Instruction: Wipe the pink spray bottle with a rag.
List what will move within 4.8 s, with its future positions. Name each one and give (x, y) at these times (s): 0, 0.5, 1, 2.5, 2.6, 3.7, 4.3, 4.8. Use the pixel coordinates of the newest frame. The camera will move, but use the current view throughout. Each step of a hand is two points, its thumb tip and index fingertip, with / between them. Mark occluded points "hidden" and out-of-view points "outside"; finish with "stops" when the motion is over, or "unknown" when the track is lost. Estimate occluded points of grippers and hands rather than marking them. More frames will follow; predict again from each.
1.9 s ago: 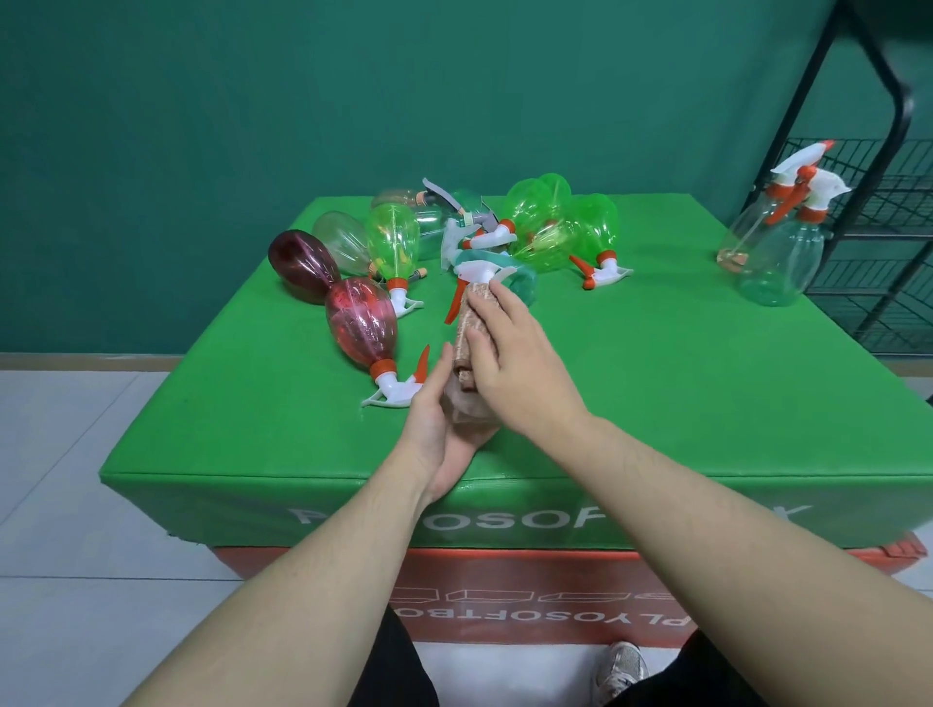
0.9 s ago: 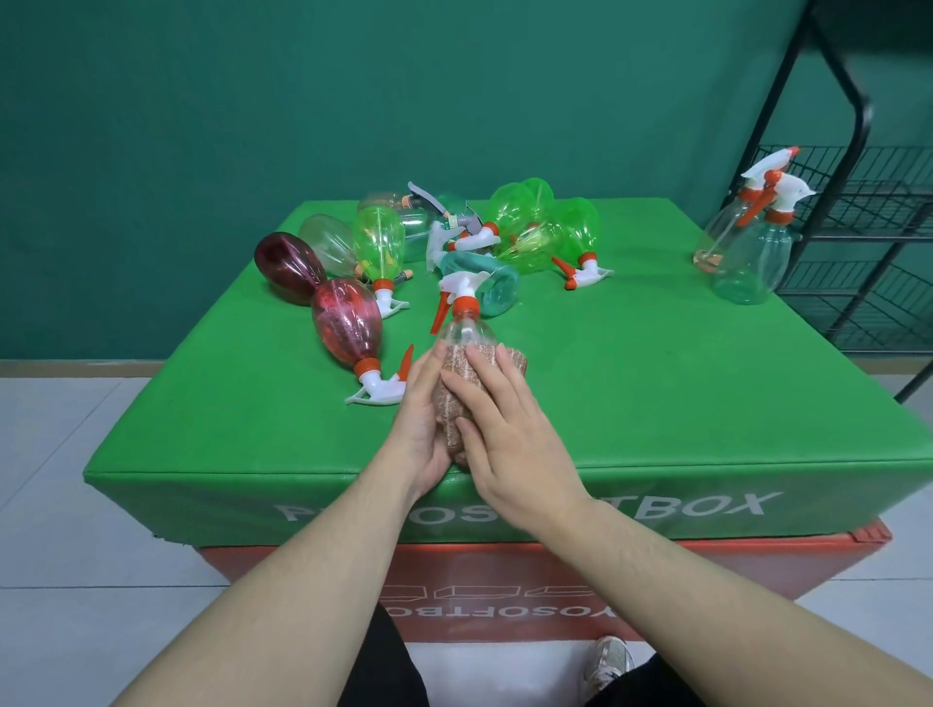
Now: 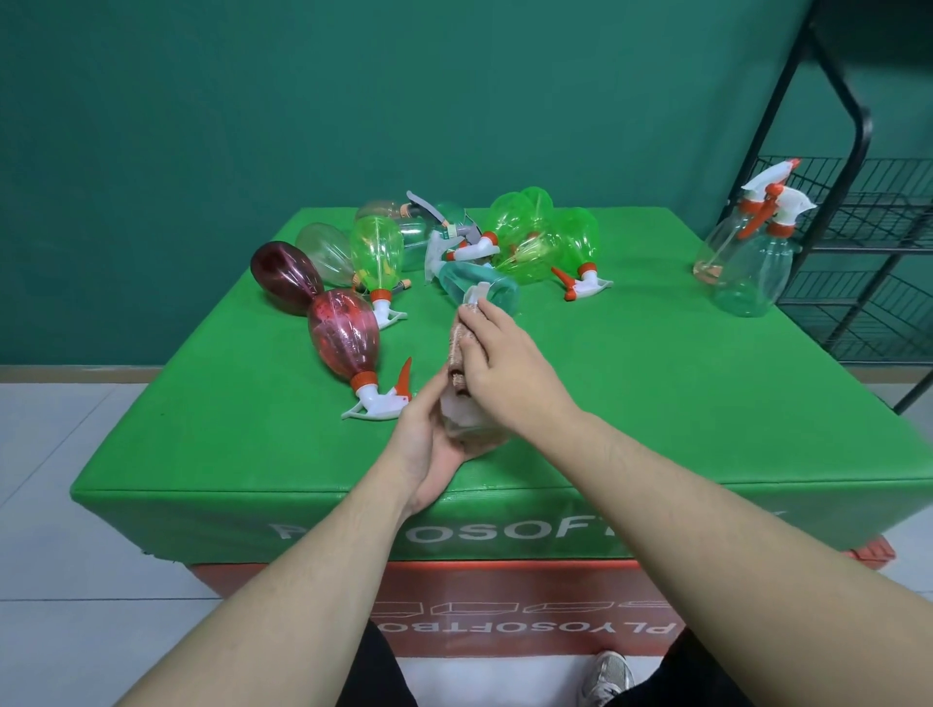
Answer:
brown patterned rag: (459, 353) (444, 392) (461, 399) (477, 393) (477, 389) (455, 383) (468, 399) (459, 353)
left hand: (456, 372)/(488, 371) (440, 360)/(490, 364) (454, 364)/(486, 369) (451, 357)/(502, 379) (445, 356)/(498, 375) (442, 370)/(486, 366) (451, 363)/(495, 373) (451, 364)/(489, 362)
right hand: (466, 339)/(461, 310) (451, 409)/(444, 364) (463, 416)/(458, 362) (461, 450)/(449, 403) (458, 440)/(450, 395) (461, 398)/(454, 356) (467, 428)/(457, 377) (467, 349)/(459, 313)

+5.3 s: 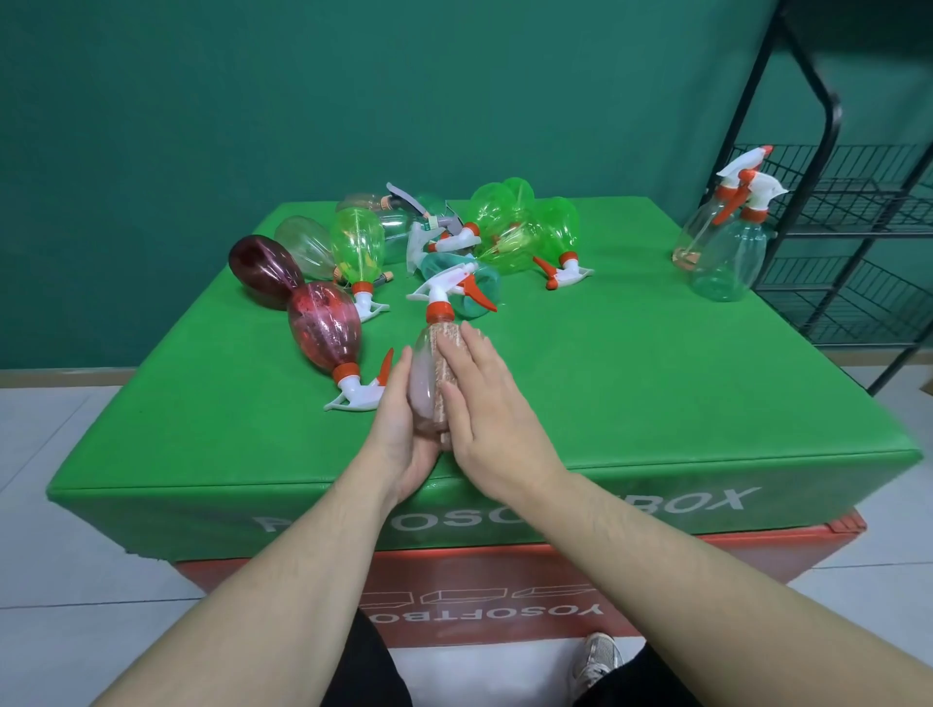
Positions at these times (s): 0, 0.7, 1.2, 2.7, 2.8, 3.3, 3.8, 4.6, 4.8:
pale pink spray bottle: (434, 367) (448, 367) (449, 378) (426, 356) (432, 350) (501, 326) (580, 320) (733, 287) (766, 281)
brown patterned rag: (445, 375) (460, 380) (451, 330) (455, 378) (471, 375) (519, 418) (600, 405) (822, 367) (826, 366)
left hand: (418, 351)/(468, 353) (446, 356)/(471, 352) (443, 357)/(473, 352) (411, 345)/(461, 347) (414, 342)/(469, 343) (548, 343)/(489, 323) (612, 360)/(566, 309) (769, 308)/(717, 263) (800, 305)/(750, 261)
right hand: (447, 382)/(441, 336) (464, 385)/(455, 335) (456, 320)/(455, 282) (468, 346)/(451, 323) (489, 340)/(468, 322) (558, 352)/(522, 357) (624, 334)/(592, 328) (845, 330)/(850, 316) (849, 326)/(852, 317)

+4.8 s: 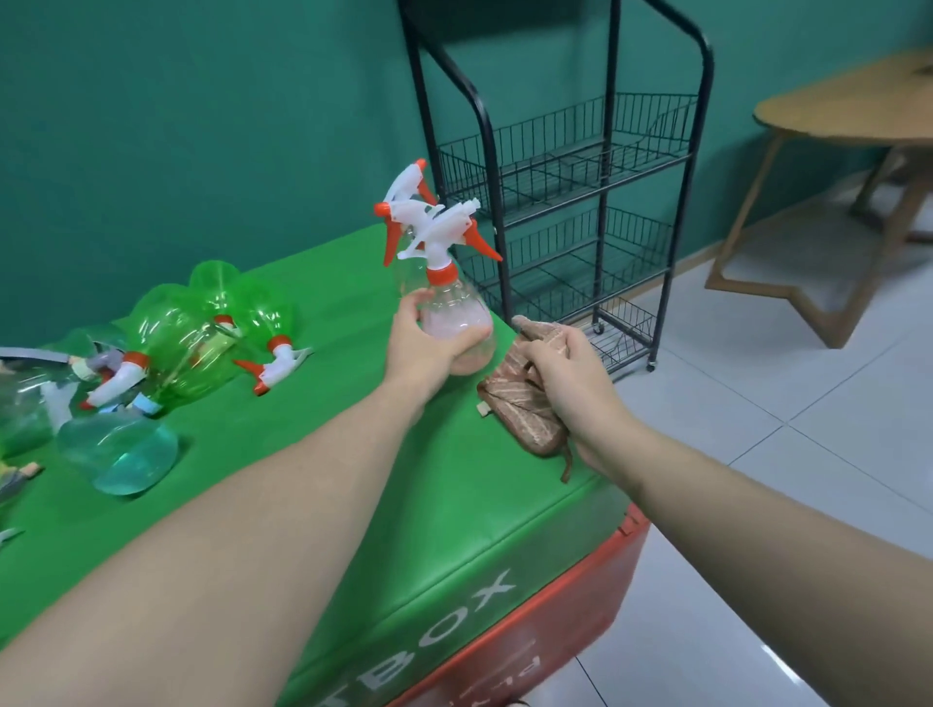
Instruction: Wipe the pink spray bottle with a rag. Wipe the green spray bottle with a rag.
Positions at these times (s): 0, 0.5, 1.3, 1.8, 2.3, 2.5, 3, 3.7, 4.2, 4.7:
brown patterned rag: (522, 398) (512, 406) (265, 496) (226, 472) (242, 479) (239, 494) (230, 538) (221, 564) (175, 599) (143, 561)
teal green spray bottle with translucent trigger: (117, 448) (117, 448) (117, 448) (117, 448) (128, 468) (130, 506) (75, 605) (42, 613) (2, 668) (70, 630)
left hand: (489, 330)/(435, 293) (492, 325)/(432, 294) (151, 478)/(133, 443) (59, 394)/(43, 404) (117, 424)/(100, 415) (119, 455)/(104, 448) (84, 565)/(63, 520) (69, 561)/(24, 526) (50, 688)/outside (92, 670)/(46, 578)
right hand: (521, 349)/(527, 334) (509, 354)/(512, 345) (244, 450)/(249, 431) (205, 425)/(214, 409) (224, 432)/(234, 417) (218, 444)/(229, 427) (209, 483)/(220, 462) (200, 507)/(206, 487) (167, 524)/(166, 514) (173, 506)/(122, 532)

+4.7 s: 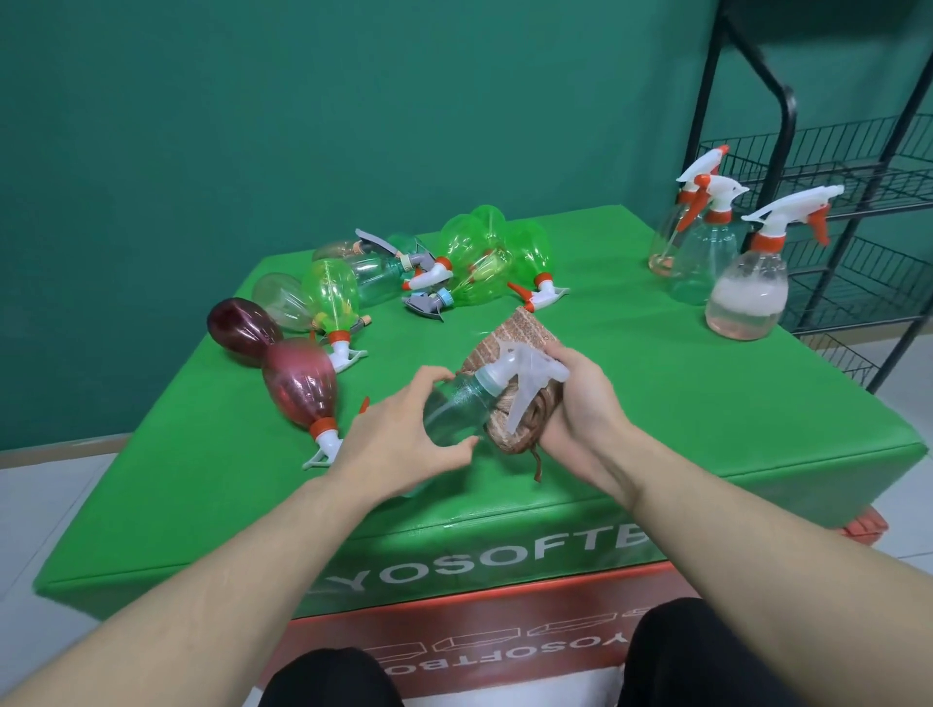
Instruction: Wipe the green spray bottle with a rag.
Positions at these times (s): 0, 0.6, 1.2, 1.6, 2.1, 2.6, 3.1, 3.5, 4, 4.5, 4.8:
brown patterned rag: (513, 382) (560, 389) (538, 387) (539, 427) (584, 393) (514, 372) (531, 385) (545, 401) (518, 389) (552, 423) (555, 405)
teal green spray bottle with translucent trigger: (453, 411) (462, 398) (471, 403) (475, 397) (466, 414) (469, 422) (470, 422) stops
left hand: (477, 436)/(453, 372) (482, 414)/(453, 369) (488, 422)/(457, 380) (488, 417)/(453, 379) (483, 427)/(451, 376) (490, 440)/(465, 385) (492, 436)/(469, 379) (495, 437)/(471, 382) (496, 434)/(473, 383) (496, 425)/(469, 380) (496, 428)/(463, 381)
right hand: (546, 351)/(502, 359) (594, 358)/(551, 357) (572, 354)/(524, 354) (570, 381)/(540, 377) (597, 344)/(570, 361) (520, 370)/(501, 358) (548, 403)/(519, 374) (567, 416)/(534, 381) (536, 403)/(515, 369) (545, 472)/(523, 429) (534, 446)/(518, 421)

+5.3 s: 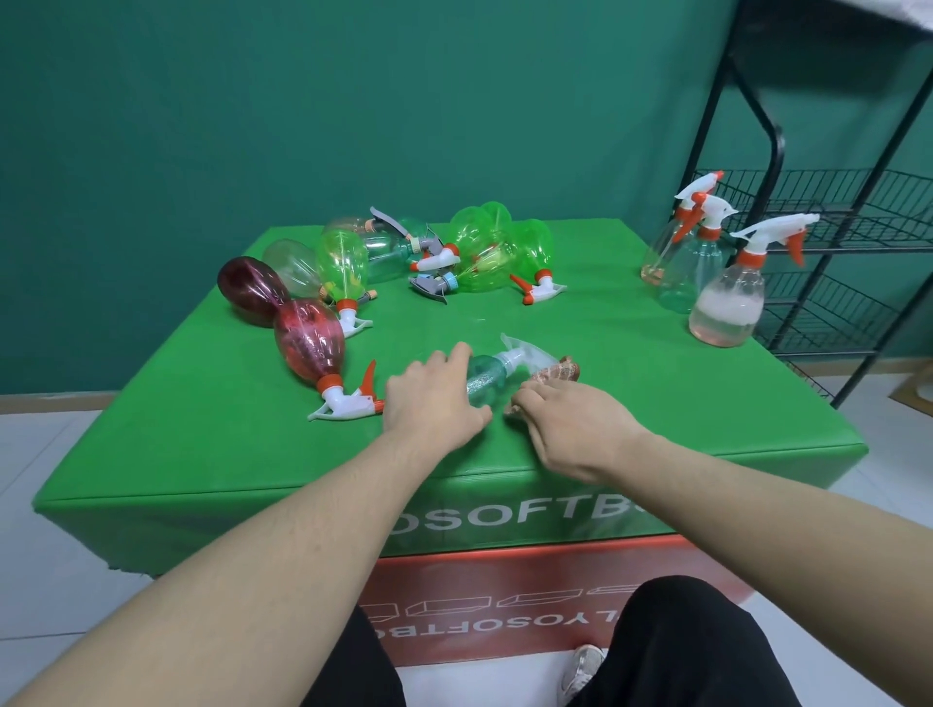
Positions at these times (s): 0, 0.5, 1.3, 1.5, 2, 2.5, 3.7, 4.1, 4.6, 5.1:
brown patterned rag: (548, 376) (536, 379) (485, 376) (500, 395) (522, 382) (505, 347) (489, 280) (430, 296) (448, 296) (460, 309)
teal green spray bottle with translucent trigger: (481, 380) (450, 365) (426, 362) (426, 364) (468, 377) (472, 374) (455, 365) (439, 368) (454, 374) (451, 378)
left hand: (488, 396)/(460, 352) (463, 398)/(431, 339) (467, 391)/(403, 326) (463, 384)/(405, 329) (481, 378)/(465, 345) (485, 367)/(477, 343) (451, 346)/(461, 352) (442, 337)/(458, 340) (448, 350)/(465, 355) (423, 333)/(463, 347)
right hand: (523, 409)/(523, 408) (527, 403)/(511, 378) (491, 339)/(477, 321) (510, 344)/(497, 331) (538, 336)/(514, 345) (506, 306)/(483, 305) (497, 267)/(488, 236) (434, 318)/(423, 289) (448, 303)/(447, 301) (441, 329)/(427, 335)

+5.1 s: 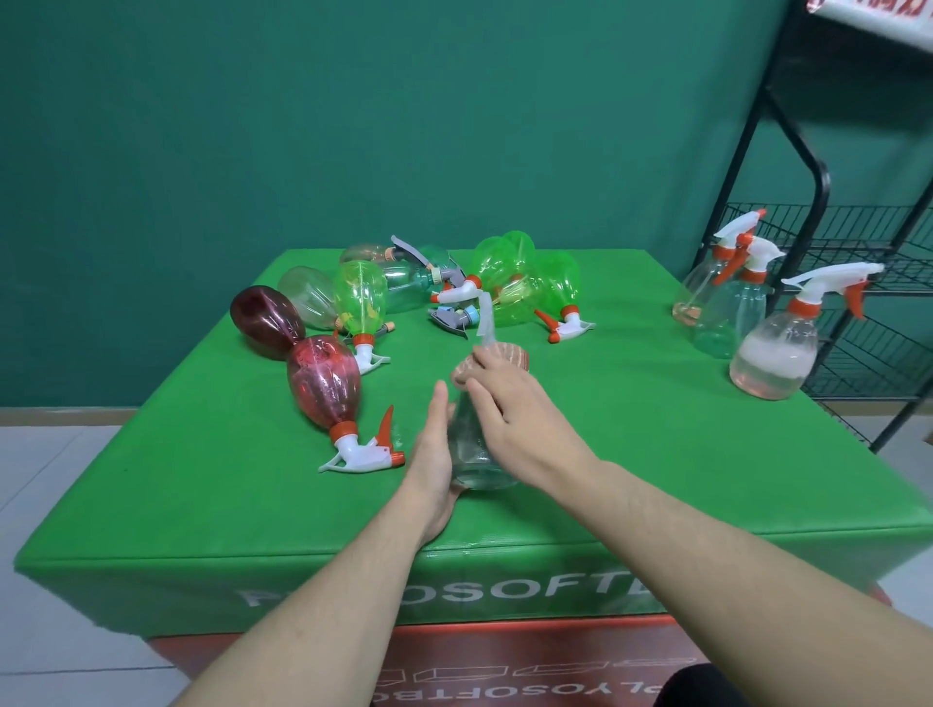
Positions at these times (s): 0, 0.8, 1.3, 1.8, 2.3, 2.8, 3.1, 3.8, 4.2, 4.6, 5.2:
brown patterned rag: (490, 359) (466, 379) (474, 400) (470, 410) (464, 378) (483, 429) (486, 427) (467, 373) (469, 383) (480, 431) (457, 406)
teal green spray bottle with translucent trigger: (477, 431) (471, 438) (468, 434) (471, 414) (466, 427) (461, 416) (471, 410) (474, 428) (471, 437) (469, 415) (460, 411)
left hand: (448, 383)/(490, 396) (431, 387)/(486, 394) (441, 384)/(496, 405) (465, 391)/(489, 396) (456, 403)/(488, 405) (476, 399)/(466, 400) (478, 403)/(477, 389) (468, 403)/(486, 399) (466, 409)/(488, 401) (466, 400)/(470, 393) (450, 398)/(484, 393)
right hand: (470, 382)/(451, 384) (462, 386)/(458, 359) (470, 440)/(450, 416) (471, 452)/(449, 423) (462, 385)/(468, 343) (487, 468)/(478, 407) (484, 459)/(486, 398) (469, 378)/(478, 335) (477, 391)/(481, 351) (484, 468)/(471, 415) (464, 435)/(451, 381)

